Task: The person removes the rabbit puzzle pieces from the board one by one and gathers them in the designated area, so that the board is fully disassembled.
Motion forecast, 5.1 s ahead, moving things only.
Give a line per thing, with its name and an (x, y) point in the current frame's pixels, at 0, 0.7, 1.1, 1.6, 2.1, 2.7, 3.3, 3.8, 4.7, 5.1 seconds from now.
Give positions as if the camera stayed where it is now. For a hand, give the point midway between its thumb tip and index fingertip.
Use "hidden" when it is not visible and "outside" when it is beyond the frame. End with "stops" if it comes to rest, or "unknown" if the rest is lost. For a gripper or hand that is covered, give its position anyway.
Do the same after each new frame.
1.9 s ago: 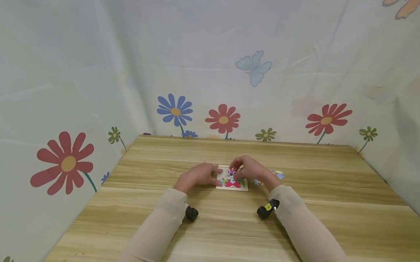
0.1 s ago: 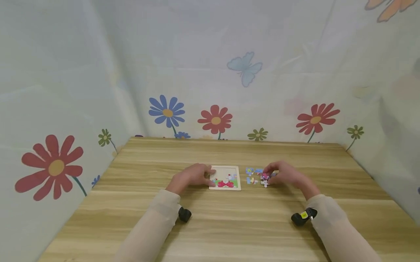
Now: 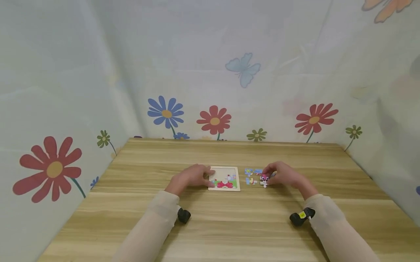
light blue edge puzzle piece: (232, 178) (232, 178) (232, 178) (232, 178) (232, 178) (231, 178) (231, 178) (230, 177) (244, 172) (266, 173)
right hand: (259, 178) (255, 179) (255, 179) (246, 172) (227, 173) (224, 175) (224, 176) (224, 176) (240, 169) (259, 171)

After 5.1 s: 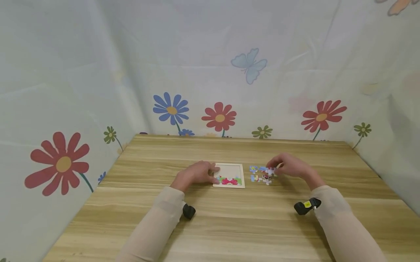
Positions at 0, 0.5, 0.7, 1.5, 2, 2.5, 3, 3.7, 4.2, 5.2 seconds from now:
light blue edge puzzle piece: (271, 171) (278, 179) stops
right hand: (264, 168) (271, 177) (270, 177) (269, 176) (269, 178) (266, 171) (229, 174) (217, 179) (217, 179) (216, 176)

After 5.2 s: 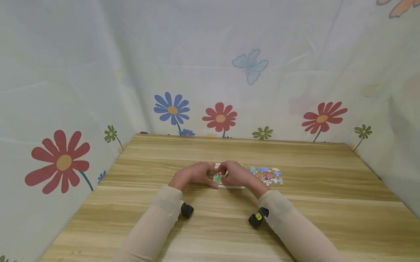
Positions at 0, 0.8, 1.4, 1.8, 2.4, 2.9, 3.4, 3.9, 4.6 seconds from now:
green corner puzzle piece: (218, 179) (218, 179) (235, 176) (254, 183) (256, 189) stops
right hand: (216, 176) (215, 176) (233, 174) (249, 181) (253, 188) (253, 187) (250, 181) (224, 178) (223, 181)

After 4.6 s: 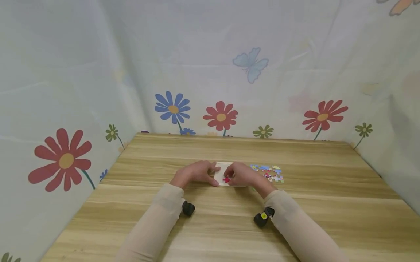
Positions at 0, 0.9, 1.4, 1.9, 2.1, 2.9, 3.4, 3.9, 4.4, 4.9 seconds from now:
red rabbit body puzzle piece: (228, 180) (227, 180) (228, 180) (228, 179) (228, 179) (229, 181) (227, 179) (255, 175) (267, 187) (267, 187)
right hand: (223, 179) (223, 179) (223, 179) (223, 178) (223, 178) (223, 181) (222, 179) (248, 173) (263, 185) (262, 187)

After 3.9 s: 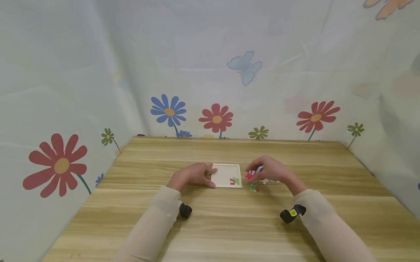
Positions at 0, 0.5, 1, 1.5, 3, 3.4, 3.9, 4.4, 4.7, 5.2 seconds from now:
red rabbit body puzzle piece: (251, 175) (263, 187) (263, 188) (262, 188) hidden hidden hidden (263, 189) stops
green and red corner puzzle piece: (234, 181) (234, 181) (234, 181) (234, 181) (233, 181) (233, 181) (232, 182) (236, 177) (255, 177) (275, 188)
right hand: (244, 174) (259, 186) (258, 187) (258, 187) (226, 179) (227, 181) (225, 180) (229, 177) (249, 176) (267, 186)

